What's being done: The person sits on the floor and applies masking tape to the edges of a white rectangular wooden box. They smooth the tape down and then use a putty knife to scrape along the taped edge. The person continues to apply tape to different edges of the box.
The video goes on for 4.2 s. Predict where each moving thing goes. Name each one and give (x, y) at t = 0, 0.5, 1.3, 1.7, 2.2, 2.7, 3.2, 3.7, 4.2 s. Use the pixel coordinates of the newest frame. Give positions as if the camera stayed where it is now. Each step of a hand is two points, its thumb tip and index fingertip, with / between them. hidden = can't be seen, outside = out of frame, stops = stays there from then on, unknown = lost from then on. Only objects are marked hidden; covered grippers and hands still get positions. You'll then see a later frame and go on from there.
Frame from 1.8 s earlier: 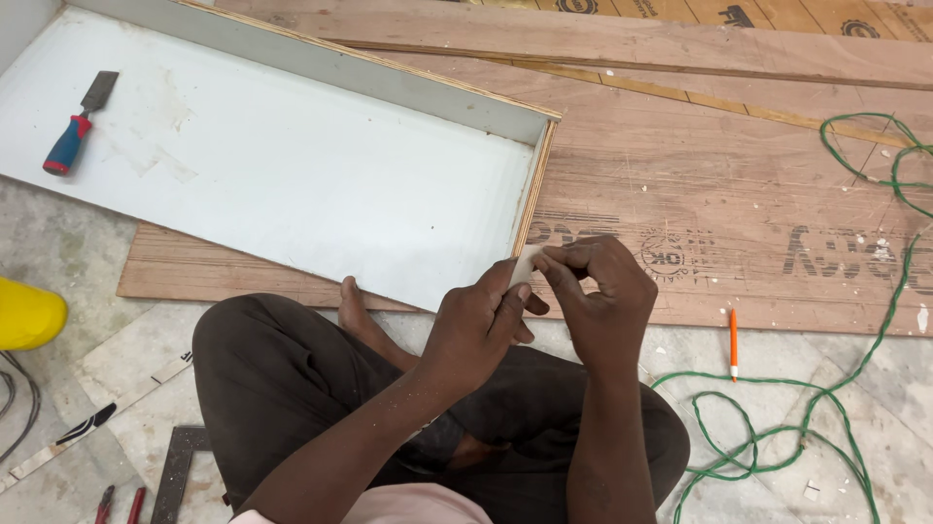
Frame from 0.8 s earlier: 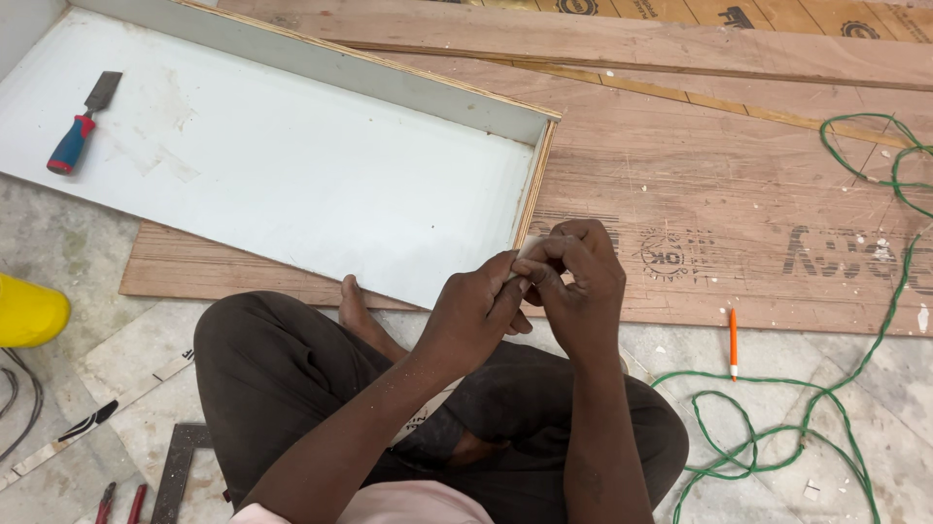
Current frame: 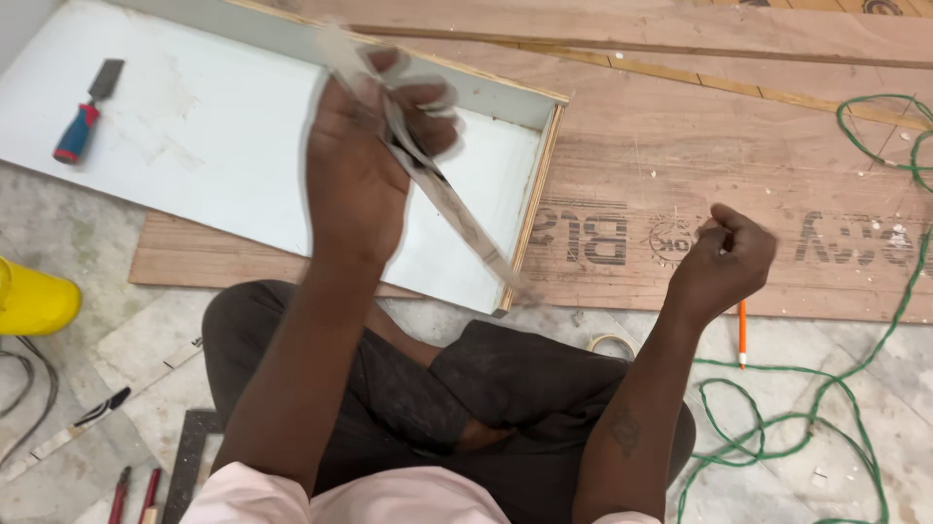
white laminate edge strip with black print: (430, 178) (453, 192) (544, 281) (545, 271) (570, 270) (561, 265) (563, 264) (554, 274) (510, 352)
left hand: (363, 101)/(397, 77) (280, 150)/(295, 130) (541, 299)/(547, 235) (539, 288)/(555, 237) (541, 305)/(569, 254) (558, 274)/(565, 256) (557, 281)/(565, 250) (557, 274)/(568, 260) (555, 275)/(569, 265)
right hand: (729, 225)/(722, 219) (608, 241)/(597, 198) (564, 258)/(554, 250) (610, 246)/(613, 241) (613, 247)/(614, 250) (593, 251)/(603, 255) (586, 243)/(604, 247) (575, 251)/(597, 249) (578, 250)/(603, 246)

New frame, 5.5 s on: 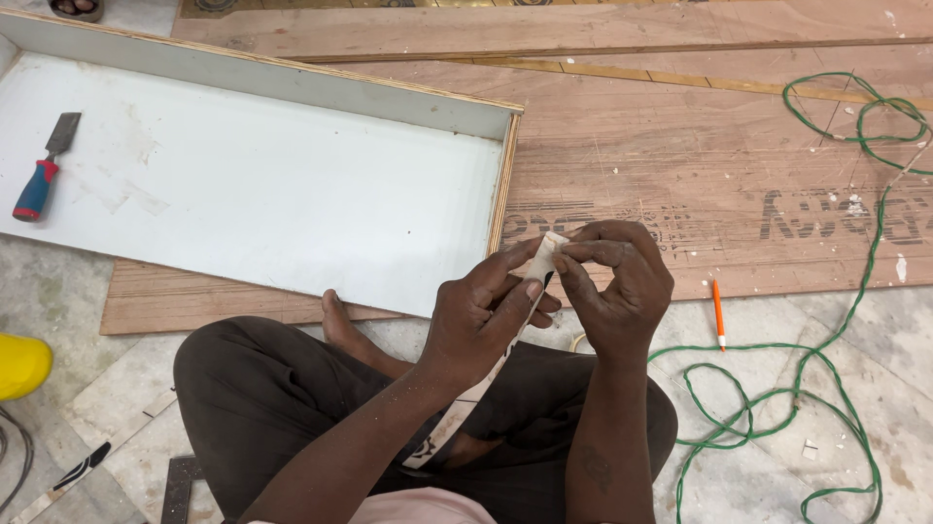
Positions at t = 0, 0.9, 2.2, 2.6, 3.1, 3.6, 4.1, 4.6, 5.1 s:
white laminate edge strip with black print: (491, 367) (471, 400) (447, 401) (541, 274) (543, 288) (488, 165) (511, 219) (509, 235) (514, 249)
left hand: (534, 286)/(537, 243) (553, 287)/(540, 284) (541, 294)/(536, 273) (542, 289)/(536, 266) (537, 304)/(540, 277) (544, 325)/(547, 330) (513, 346)/(510, 344) (494, 342)/(491, 288) (487, 338)/(500, 287)
right hand: (549, 255)/(572, 245) (576, 239)/(585, 248) (680, 241)/(683, 232) (558, 268)/(573, 262) (716, 219)/(717, 246) (617, 235)/(613, 222) (510, 262)/(512, 261) (508, 258)/(519, 244) (515, 255)/(527, 236)

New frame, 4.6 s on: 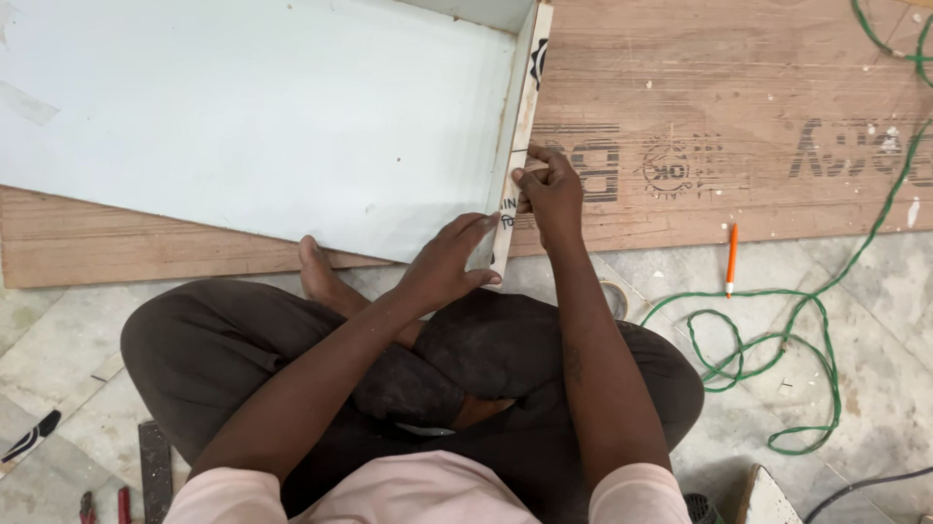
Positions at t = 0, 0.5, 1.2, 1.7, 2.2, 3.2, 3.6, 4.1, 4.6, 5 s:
white laminate edge strip with black print: (520, 143) (524, 161) (527, 158) (525, 153) (525, 154) (521, 136) (517, 157) (515, 170) (524, 157) (523, 150)
left hand: (497, 282)/(496, 214) (487, 274)/(506, 214) (490, 266)/(507, 206) (490, 272)/(505, 208) (490, 274)/(504, 210) (498, 256)/(495, 207) stops
right hand: (515, 171)/(526, 150) (523, 167)/(538, 140) (528, 159)/(545, 130) (524, 162)/(542, 131) (526, 162)/(541, 137) (517, 159)/(533, 138) (519, 105)/(541, 73) (525, 101)/(539, 68) (533, 83)/(543, 46) (531, 74)/(540, 45)

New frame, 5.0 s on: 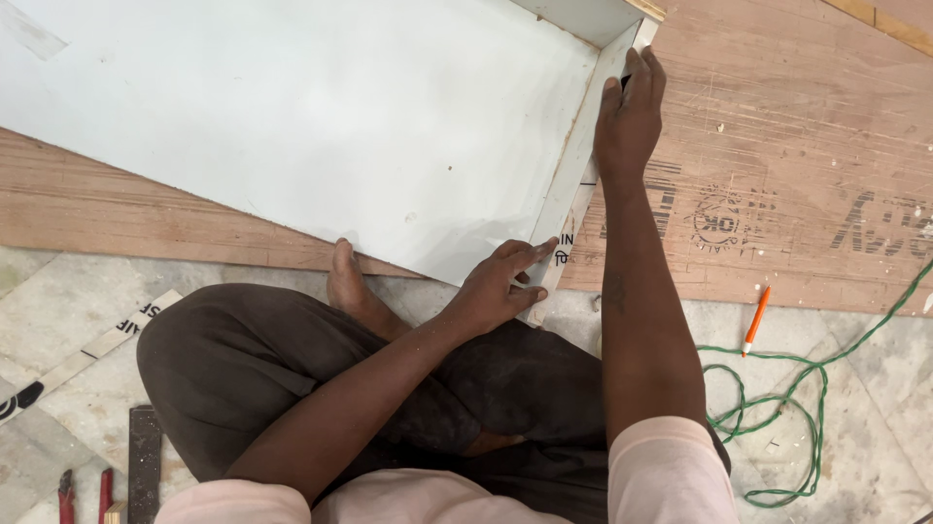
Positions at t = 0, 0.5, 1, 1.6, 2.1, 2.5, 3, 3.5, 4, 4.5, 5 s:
white laminate edge strip with black print: (590, 175) (592, 173) (592, 170) (592, 170) (594, 170) (593, 170) (596, 167) (597, 167) (595, 165) (594, 164) (599, 156)
right hand: (613, 81)/(634, 49) (622, 73)/(644, 33) (623, 71)/(643, 34) (626, 70)/(646, 31) (629, 67)/(649, 28) (627, 67)/(643, 29) (628, 70)/(648, 31) (628, 72)/(651, 29) (622, 71)/(667, 36) (617, 73)/(652, 43) (597, 157)/(634, 113)

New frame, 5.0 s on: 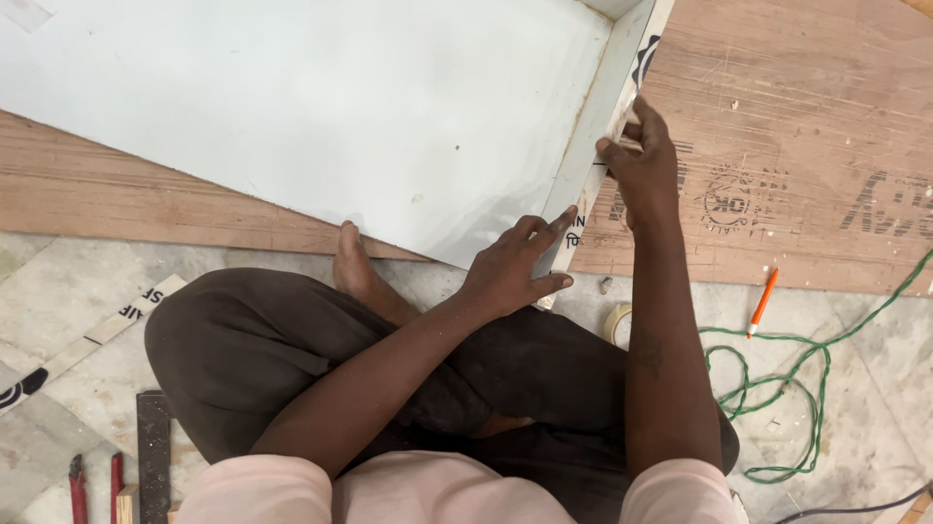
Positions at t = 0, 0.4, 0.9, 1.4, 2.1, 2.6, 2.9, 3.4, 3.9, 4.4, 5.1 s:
white laminate edge strip with black print: (606, 143) (611, 149) (608, 154) (610, 152) (589, 162) (572, 163) (567, 165) (563, 167) (565, 161) (575, 152) (579, 159)
left hand: (569, 285)/(572, 208) (572, 290)/(575, 211) (574, 284)/(575, 212) (575, 281)/(577, 209) (616, 99)/(598, 80) (623, 31)/(607, 18) (624, 27)/(609, 17) (622, 27)/(603, 17) (627, 34)/(606, 13) (612, 88)/(580, 57) (577, 204)/(583, 152)
right hand: (603, 143)/(641, 99) (603, 149)/(637, 109) (602, 152)/(639, 109) (602, 148)/(639, 109) (589, 142)/(628, 88) (568, 147)/(611, 90) (564, 148)/(611, 90) (565, 147)/(610, 89) (568, 144)/(614, 86) (585, 130)/(631, 73) (579, 122)/(632, 59)

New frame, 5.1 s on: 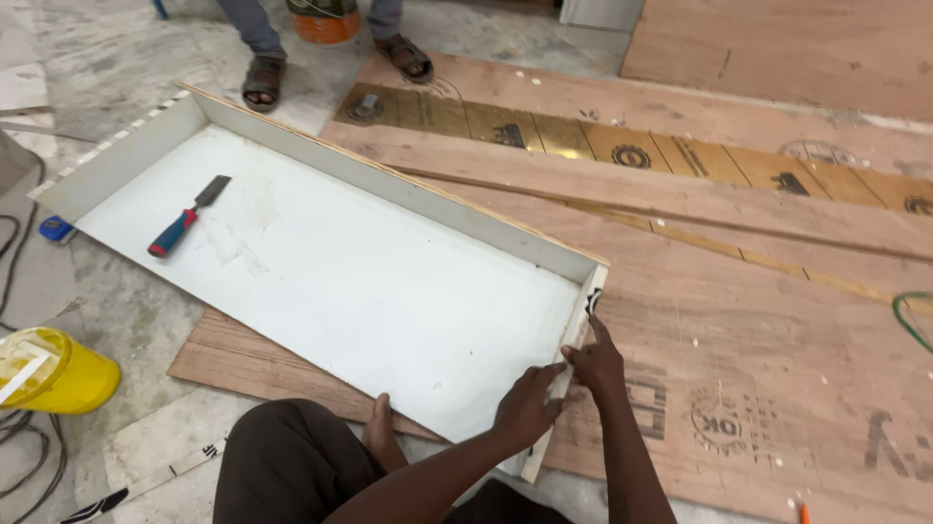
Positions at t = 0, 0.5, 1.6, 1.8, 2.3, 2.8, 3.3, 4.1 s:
left hand: (561, 401)/(559, 362) (518, 478)/(536, 430) (501, 491)/(515, 474) (504, 486)/(516, 474) (510, 487)/(516, 474) (511, 483)/(516, 474) (514, 477)/(518, 468) (514, 493)/(517, 474)
right hand: (562, 349)/(594, 313) (557, 369)/(586, 295) stops

